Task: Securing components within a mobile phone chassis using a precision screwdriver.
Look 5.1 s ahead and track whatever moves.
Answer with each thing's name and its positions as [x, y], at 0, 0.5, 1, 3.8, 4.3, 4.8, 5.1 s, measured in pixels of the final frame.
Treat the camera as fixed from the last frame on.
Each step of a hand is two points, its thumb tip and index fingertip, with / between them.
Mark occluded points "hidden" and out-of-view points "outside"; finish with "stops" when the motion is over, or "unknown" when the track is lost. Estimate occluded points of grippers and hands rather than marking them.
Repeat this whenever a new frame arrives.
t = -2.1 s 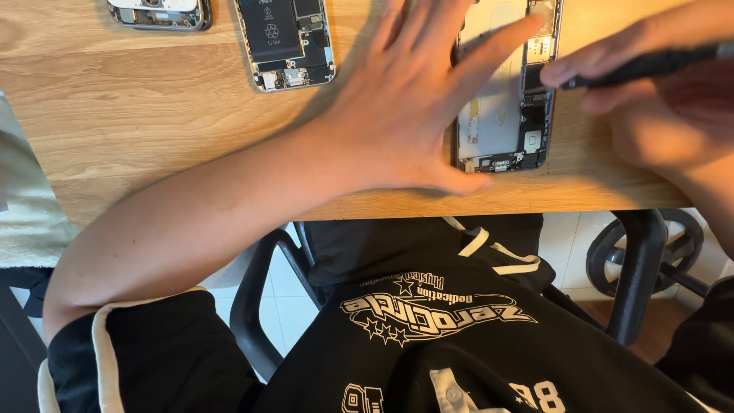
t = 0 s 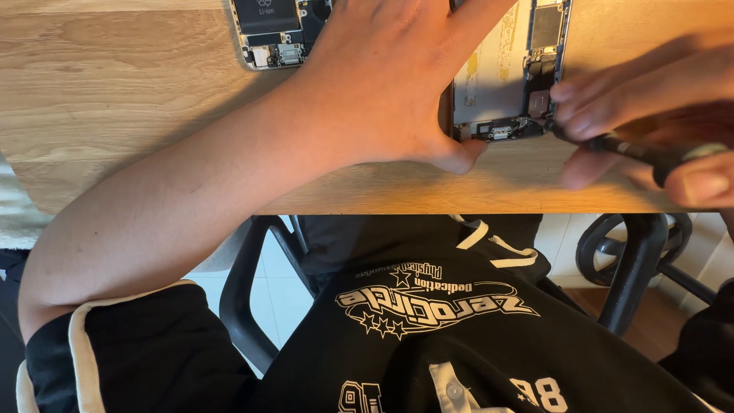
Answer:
black precision screwdriver: [637, 150] [638, 131] [636, 120] [651, 149] [643, 165] [647, 61] outside
open phone chassis without battery: hidden hidden [508, 46] hidden hidden hidden [539, 81]
right hand: [672, 187]/[582, 126] [552, 153]/[552, 129] [684, 133]/[555, 114] [687, 187]/[582, 134] [670, 202]/[572, 158] [644, 60]/[551, 98] [595, 9]/[584, 26]

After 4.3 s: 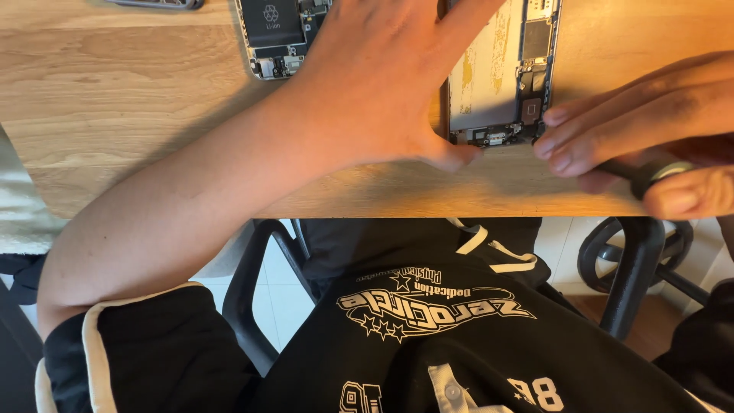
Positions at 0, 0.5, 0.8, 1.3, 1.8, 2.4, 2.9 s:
black precision screwdriver: [628, 170] [632, 73] [610, 10] [592, 22] [664, 30] [684, 20] [689, 29]
right hand: [653, 204]/[563, 163] [628, 72]/[544, 107] [580, 26]/[572, 41] [548, 31]/[552, 46] [634, 57]/[620, 34] [646, 44]/[634, 27] [656, 55]/[641, 31]

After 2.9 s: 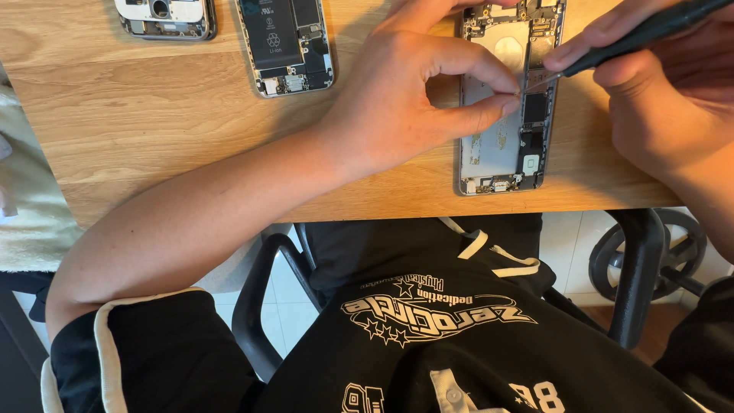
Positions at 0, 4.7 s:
black precision screwdriver: [637, 38] [583, 100]
open phone chassis without battery: [508, 99] [489, 77]
left hand: [512, 101]/[513, 89] [472, 191]/outside
right hand: [609, 60]/[600, 41] [562, 137]/[508, 127]

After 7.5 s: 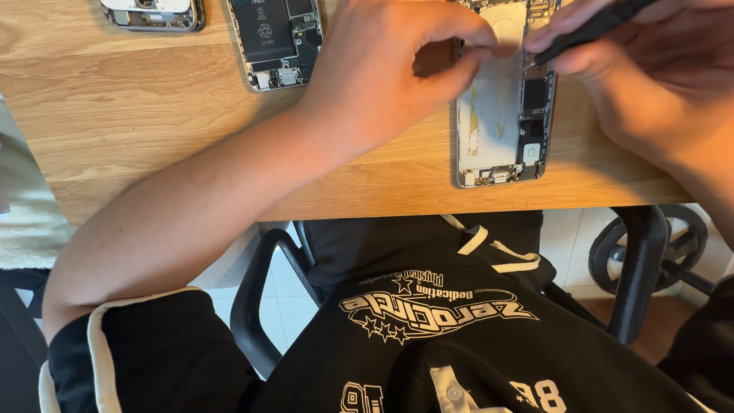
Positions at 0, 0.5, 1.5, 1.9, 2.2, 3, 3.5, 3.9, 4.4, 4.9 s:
black precision screwdriver: [596, 25] [562, 27] [590, 26] [587, 29] [583, 32] [575, 35] [643, 19] [661, 36] [660, 42] [645, 64]
left hand: [486, 52]/[497, 51] [486, 68]/[497, 61] [496, 86]/[501, 85] [495, 87]/[500, 89] [490, 83]/[500, 90] [495, 86]/[504, 86] [491, 168]/[525, 3] [487, 167]/[538, 79] [488, 164]/[528, 86] [480, 167]/[525, 78]
right hand: [547, 34]/[557, 33] [515, 53]/[531, 47] [557, 37]/[562, 28] [561, 40]/[564, 30] [558, 41]/[560, 33] [538, 46]/[544, 39] [621, 6]/[603, 30] [617, 37]/[617, 42] [624, 56]/[613, 49] [570, 75]/[580, 85]

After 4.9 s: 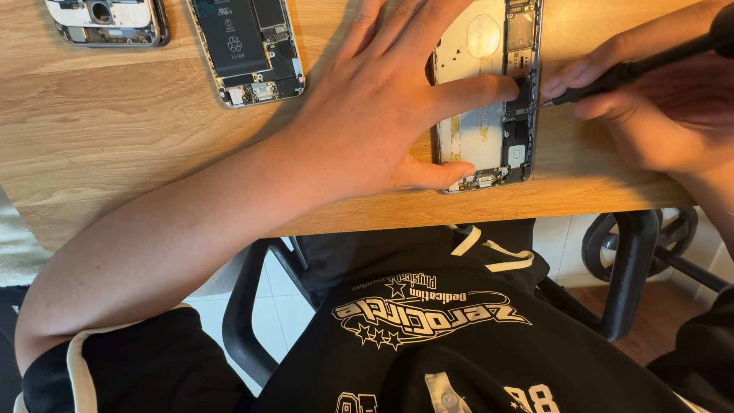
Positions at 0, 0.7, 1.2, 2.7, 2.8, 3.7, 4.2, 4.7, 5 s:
black precision screwdriver: [637, 70] [634, 85] [630, 90] [638, 115] [633, 119] [636, 72] [534, 35] [585, 17] [586, 20]
left hand: [468, 179]/[513, 87] [466, 179]/[508, 84] [468, 176]/[508, 81] [470, 171]/[511, 73] [468, 176]/[512, 77] [474, 168]/outside [471, 174]/outside [485, 105]/[484, 79] [488, 95]/[484, 91]
right hand: [560, 81]/[571, 91] [561, 93]/[576, 92] [561, 109]/[576, 98] [697, 136]/[578, 121] [587, 144]/[672, 123] [566, 66]/[555, 90] [484, 61]/[498, 72] [578, 21]/[561, 18] [585, 27]/[565, 20]

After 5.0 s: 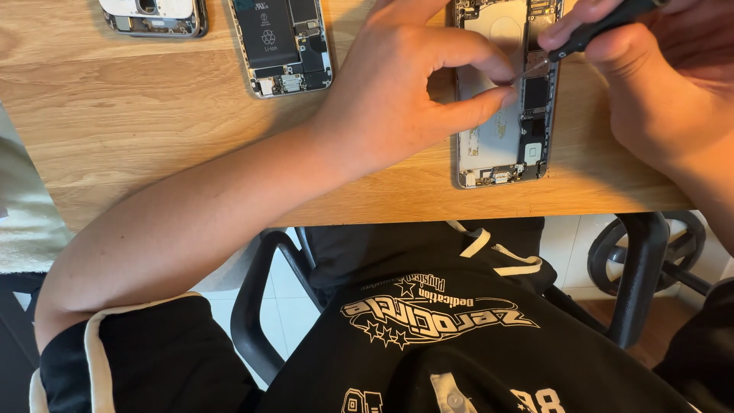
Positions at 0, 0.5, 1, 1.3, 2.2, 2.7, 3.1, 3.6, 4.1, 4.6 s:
black precision screwdriver: [604, 23] [620, 27] [631, 32] [637, 35] [634, 41] [666, 43] [656, 54] [649, 59] [657, 60] [658, 59]
left hand: [509, 92]/[506, 87] [511, 95]/[511, 83] [517, 102]/[511, 86] [514, 100]/[511, 86] [515, 113]/[520, 77] [502, 137]/[519, 89] [498, 138]/[519, 98] [494, 137]/[515, 98] [494, 135]/[518, 93] [496, 139]/[517, 91]
right hand: [605, 29]/[584, 24] [607, 33]/[594, 29] [578, 33]/[581, 43] [599, 56]/[603, 34] [586, 61]/[584, 51] [607, 53]/[623, 55] [581, 47]/[602, 71] [567, 58]/[597, 74] [662, 43]/[606, 59] [625, 71]/[672, 66]

